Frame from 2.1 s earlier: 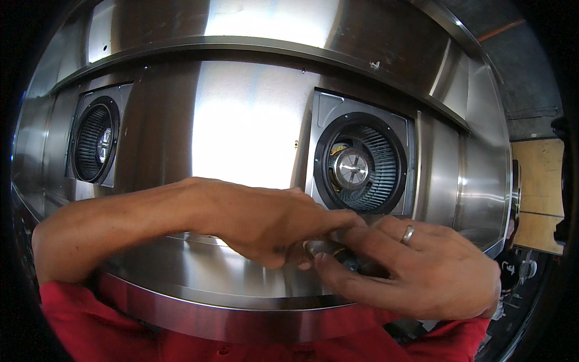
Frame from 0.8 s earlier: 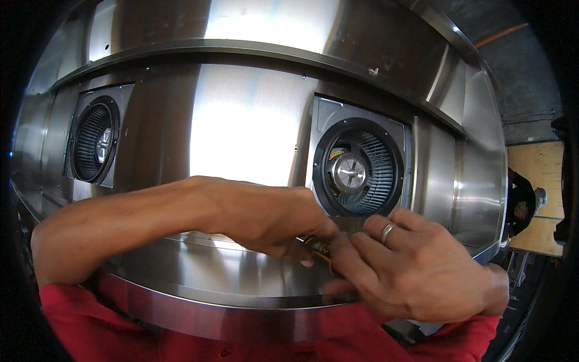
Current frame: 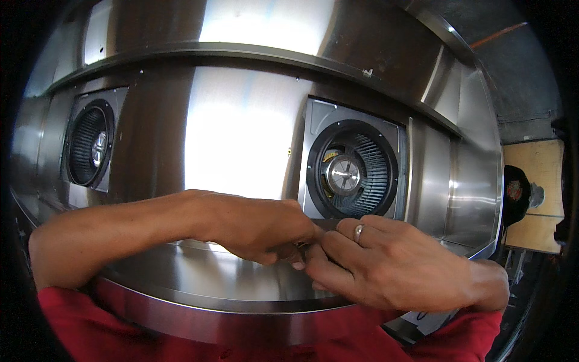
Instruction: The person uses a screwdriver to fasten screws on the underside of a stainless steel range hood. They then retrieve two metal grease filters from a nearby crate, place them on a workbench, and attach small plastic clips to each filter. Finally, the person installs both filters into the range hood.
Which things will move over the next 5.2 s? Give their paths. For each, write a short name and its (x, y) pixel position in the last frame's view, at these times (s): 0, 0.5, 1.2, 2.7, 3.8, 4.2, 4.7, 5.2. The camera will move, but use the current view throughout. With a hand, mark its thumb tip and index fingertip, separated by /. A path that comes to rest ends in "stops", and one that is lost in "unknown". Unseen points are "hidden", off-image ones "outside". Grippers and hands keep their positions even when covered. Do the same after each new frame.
black and yellow screwdriver: (306, 246) (342, 164) (410, 93) hidden (409, 95) stops
left hand: (289, 261)/(296, 254) (326, 171)/(309, 168) unknown
right hand: (337, 273)/(321, 258) (398, 191)/(404, 155) (425, 104)/(424, 95) (33, 238)/(32, 238) (50, 128)/(53, 125) unknown

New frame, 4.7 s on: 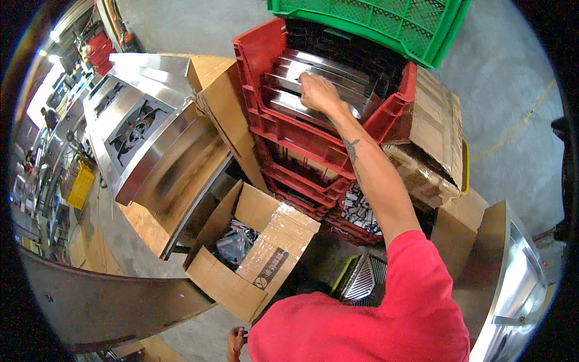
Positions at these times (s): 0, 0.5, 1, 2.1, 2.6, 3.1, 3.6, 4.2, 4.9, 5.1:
pyramid-shaped slotted metal grease filter: (366, 279) (366, 279) (366, 279) (364, 287) (374, 287) (338, 277) (327, 279) stops
left hand: (241, 328)/(242, 328) (228, 326)/(230, 329) (223, 316)/(223, 316) (250, 335)/(249, 334) (289, 315)/(286, 312) (292, 300)/(289, 289) (278, 308)/(270, 296) (277, 312)/(273, 302) stops
right hand: (300, 91)/(304, 84) (274, 91)/(285, 85) (278, 235)/(278, 230) (337, 308)/(344, 305) (348, 314)/(345, 312) (324, 321)/(325, 317) (335, 319)/(335, 318) (336, 323)/(343, 318) (343, 326)/(349, 326) (337, 327)/(343, 325)

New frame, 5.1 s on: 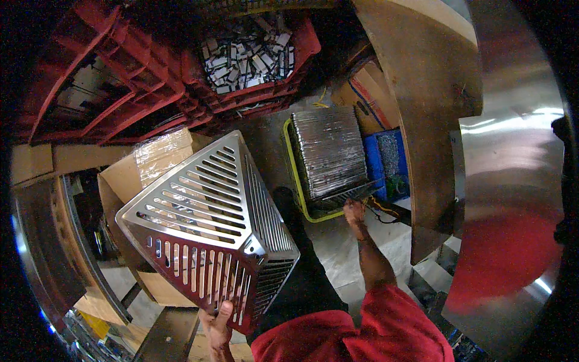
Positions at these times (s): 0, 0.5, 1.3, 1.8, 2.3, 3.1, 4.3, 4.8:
pyramid-shaped slotted metal grease filter: (220, 233) (221, 229) (177, 251) (199, 265) (172, 238) (187, 164) (167, 192) (177, 242)
pyramid-shaped slotted metal grease filter: (349, 193) (342, 197) (341, 135) (202, 259) (172, 238) (187, 164) (167, 192) (177, 242)
left hand: (228, 301)/(222, 289) (227, 301)/(221, 287) (199, 304)/(190, 289) (179, 288)/(191, 260) (162, 284)/(167, 268) (139, 173)/(157, 182) (178, 247)/(181, 235) (189, 270)/(187, 253)
right hand: (344, 211)/(348, 204) (347, 193)/(344, 189) (431, 166)/(425, 150) (307, 239)/(302, 231) (359, 33)/(354, 52) outside outside unknown

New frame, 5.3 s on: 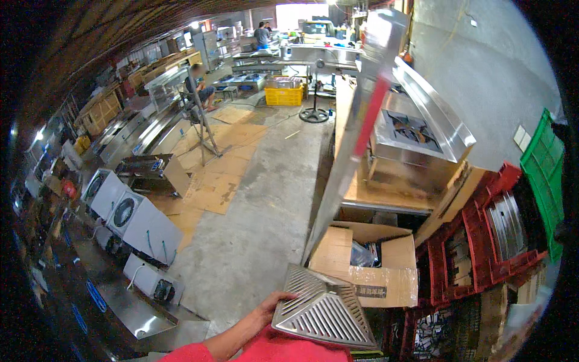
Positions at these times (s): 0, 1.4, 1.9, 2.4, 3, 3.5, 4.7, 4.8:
pyramid-shaped slotted metal grease filter: (321, 310) (116, 353) (107, 344) stops
pyramid-shaped slotted metal grease filter: (321, 310) (116, 353) (107, 344) stops
small translucent plastic cup: hidden (128, 285) (124, 321) (122, 351) (85, 338) (88, 327) (80, 325) (80, 325)
small translucent plastic cup: hidden (145, 296) (139, 332) (132, 359) (123, 343) (131, 332) (80, 341) (80, 341)
left hand: (294, 296)/(301, 299) outside/(131, 359) (121, 349)/(124, 351) (122, 360)/(131, 355) (89, 342)/(90, 341) (91, 329)/(94, 332) (86, 350)/(78, 342) (86, 350)/(78, 341)
right hand: (530, 312)/(537, 303) (125, 286)/(136, 288) (124, 323)/(134, 324) (120, 351)/(129, 351) (116, 343)/(124, 334) (120, 325)/(137, 323) (82, 339)/(73, 333) (83, 340)/(74, 333)

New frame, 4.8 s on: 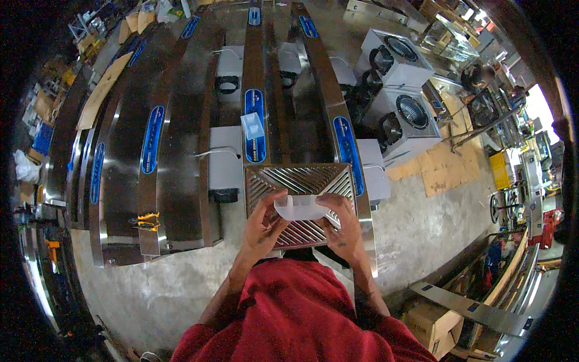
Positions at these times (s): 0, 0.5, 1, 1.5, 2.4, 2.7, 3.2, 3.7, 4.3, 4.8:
small translucent plastic cup: (301, 207) (296, 204) (306, 219) (308, 210) (324, 206) (329, 206) (334, 209) (307, 212) (306, 210) (312, 213)
left hand: (289, 221)/(284, 194) (291, 223)/(276, 192) (298, 228)/(285, 214) (297, 217)/(290, 212) (247, 217)/(242, 213) (248, 208)/(245, 211) (249, 209)/(250, 214) stops
right hand: (323, 220)/(320, 200) (306, 229)/(312, 213) (320, 224)/(327, 211) (320, 213)/(326, 202) (339, 206)/(336, 200) (343, 206)/(340, 201) (347, 209)/(342, 204) (321, 214)/(327, 198) (308, 224)/(317, 198) (319, 225)/(318, 200)

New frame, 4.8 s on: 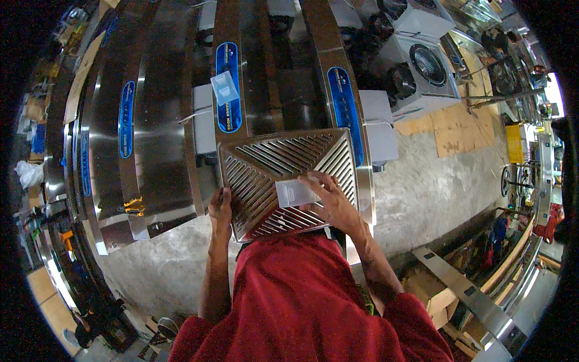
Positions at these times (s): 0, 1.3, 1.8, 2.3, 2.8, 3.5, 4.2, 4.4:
left hand: (225, 187)/(230, 189) (226, 193)/(231, 195) (227, 193)/(232, 197) (229, 191)/(234, 195) (228, 190)/(234, 194) (228, 192)/(223, 197) (284, 215)/(275, 184) (284, 216)/(276, 185)

